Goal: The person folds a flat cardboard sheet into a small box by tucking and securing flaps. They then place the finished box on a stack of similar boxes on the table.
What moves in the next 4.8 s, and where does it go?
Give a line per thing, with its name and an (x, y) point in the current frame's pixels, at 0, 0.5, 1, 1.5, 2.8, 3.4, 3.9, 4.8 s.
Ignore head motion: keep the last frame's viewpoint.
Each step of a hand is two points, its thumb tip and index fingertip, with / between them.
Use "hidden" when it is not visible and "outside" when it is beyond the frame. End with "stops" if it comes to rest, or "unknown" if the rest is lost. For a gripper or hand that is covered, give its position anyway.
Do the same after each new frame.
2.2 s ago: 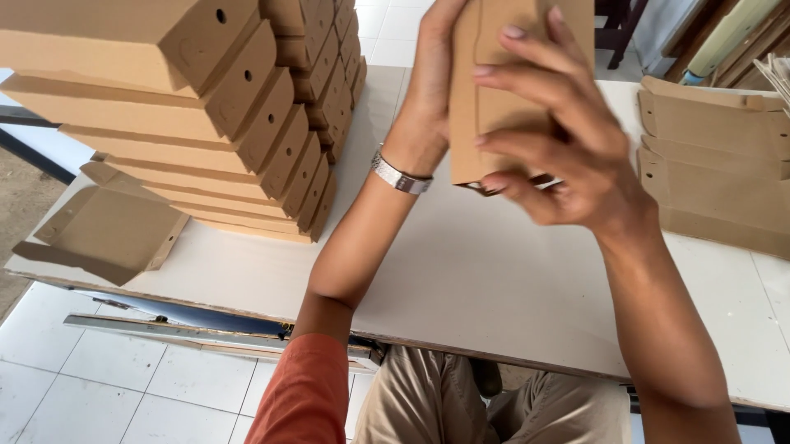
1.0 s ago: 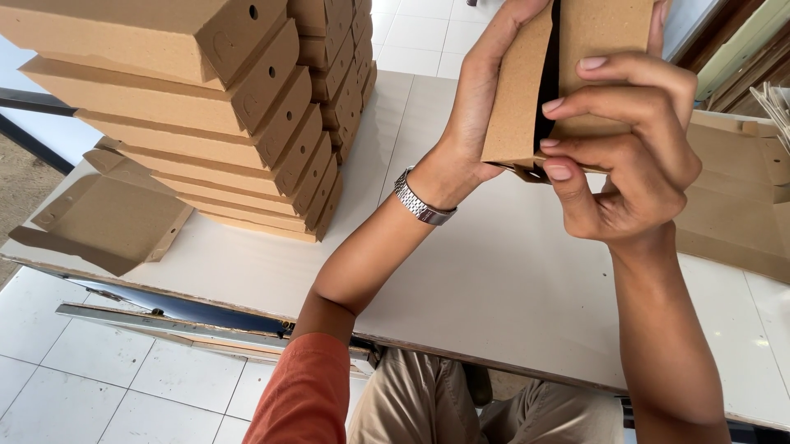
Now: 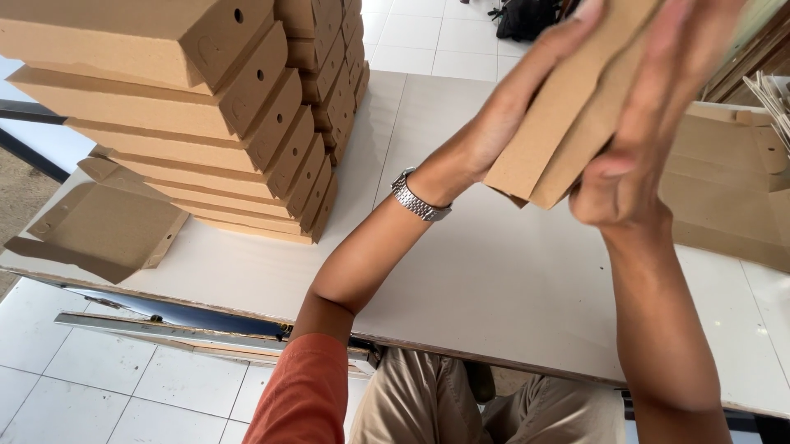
folded brown cardboard box: (574, 99) (598, 111) (507, 126) (516, 136) (520, 134) (529, 120) (516, 116) (521, 109)
left hand: (597, 5)/(635, 58) (587, 70)/(591, 43) (464, 116)/(470, 97) (497, 156)/(477, 127) (506, 173)/(477, 104) (502, 154)/(475, 96) (493, 135)/(482, 107) (492, 140)/(480, 106)
right hand: (622, 171)/(689, 3) (716, 32)/(705, 0) (517, 161)/(538, 121) (551, 141)/(557, 120) (566, 131)/(550, 118) (524, 151)/(528, 119) (515, 154)/(545, 110) (559, 128)/(556, 105)

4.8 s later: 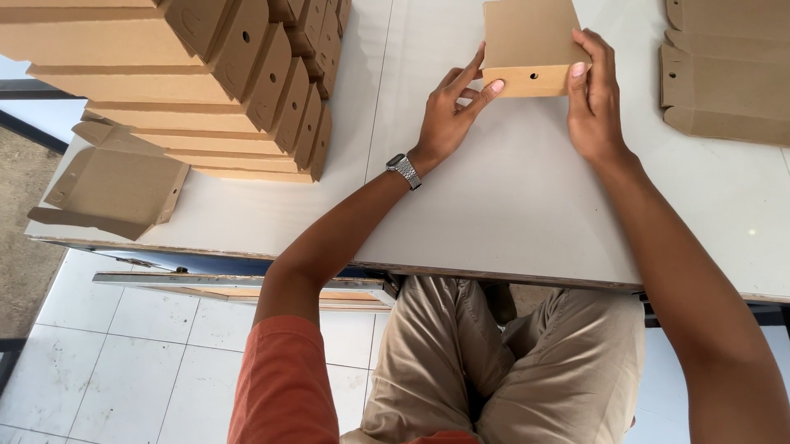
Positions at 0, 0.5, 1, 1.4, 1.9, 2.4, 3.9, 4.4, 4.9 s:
folded brown cardboard box: (532, 44) (534, 44) (534, 46) (533, 49) (534, 52) (533, 57) (542, 47) (528, 36) (547, 69)
left hand: (499, 88)/(482, 44) (496, 85)/(483, 43) (497, 85)/(483, 42) (496, 85)/(484, 43) (498, 86)/(484, 45) (481, 75)/(480, 45) (502, 94)/(487, 46) (493, 88)/(481, 51) (483, 76)/(490, 69)
right hand: (581, 65)/(578, 33) (576, 67)/(581, 30) (585, 66)/(575, 37) (576, 70)/(573, 39) (575, 69)/(573, 41) (577, 73)/(579, 30) (589, 64)/(590, 27) (515, 100)/(531, 37) (543, 80)/(559, 26)

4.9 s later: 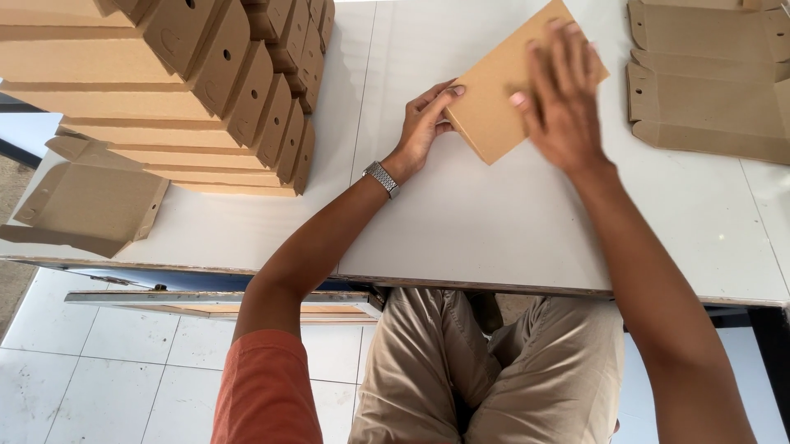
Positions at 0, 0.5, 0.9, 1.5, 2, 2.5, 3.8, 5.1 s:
folded brown cardboard box: (521, 84) (535, 52) (490, 62) (511, 54) (504, 58) (502, 63) (500, 60) (520, 73)
left hand: (461, 90)/(468, 84) (459, 88)/(436, 86) (483, 110)/(470, 56) (497, 121)/(491, 70) (489, 112)/(465, 57) (483, 102)/(459, 51) (464, 98)/(446, 55) (481, 109)/(464, 65)
right hand: (517, 94)/(530, 44) (562, 65)/(615, 24) (497, 113)/(515, 65) (538, 79)/(553, 42) (548, 77)/(547, 50) (547, 75)/(547, 52) (546, 78)/(547, 54) (571, 66)/(564, 54)

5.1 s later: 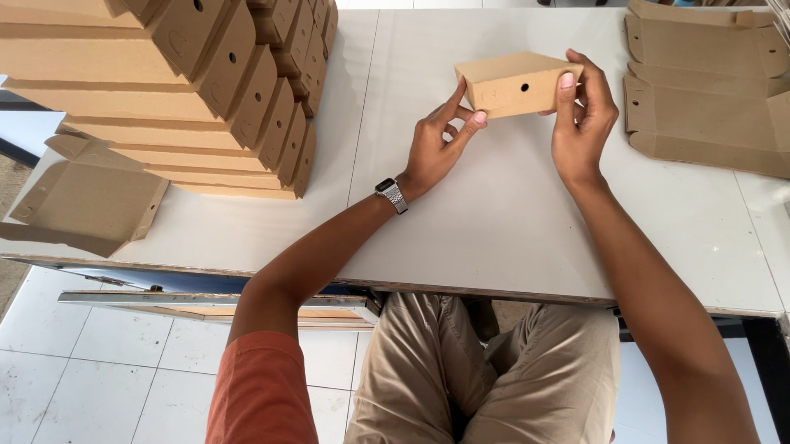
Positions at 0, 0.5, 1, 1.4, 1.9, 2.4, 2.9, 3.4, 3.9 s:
folded brown cardboard box: (518, 84) (514, 62) (521, 71) (513, 82) (516, 83) (507, 118) (503, 88) (516, 78) (529, 77)
left hand: (480, 118)/(463, 75) (433, 79)/(470, 87) (463, 93)/(465, 114) (467, 102)/(473, 99) (464, 99)/(471, 96) (451, 80)/(477, 81) (405, 70)/(474, 103) (430, 74)/(484, 136) (463, 94)/(492, 98)
right hand: (568, 78)/(561, 66) (524, 94)/(533, 64) (454, 166)/(459, 103) (549, 85)/(556, 64) (466, 145)/(472, 82) (575, 67)/(544, 76) (569, 100)/(570, 114) (591, 60)/(596, 119) (593, 69)/(548, 71)

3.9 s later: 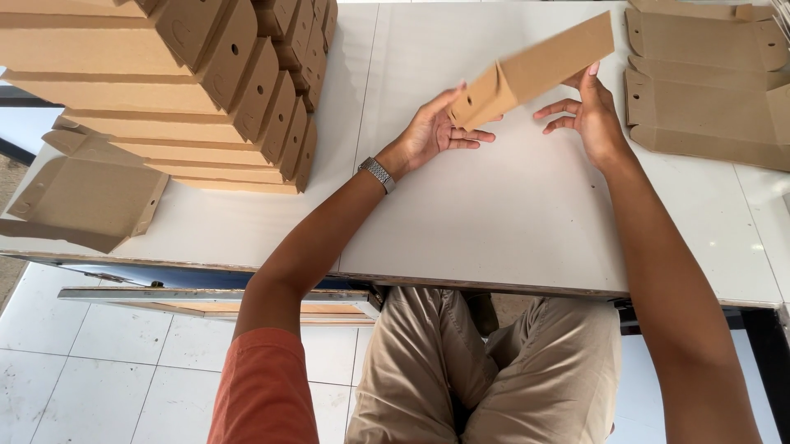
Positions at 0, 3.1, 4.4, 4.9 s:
right hand: (593, 63)/(547, 65) (559, 68)/(531, 93) (601, 147)/(600, 149) (633, 140)/(654, 136)

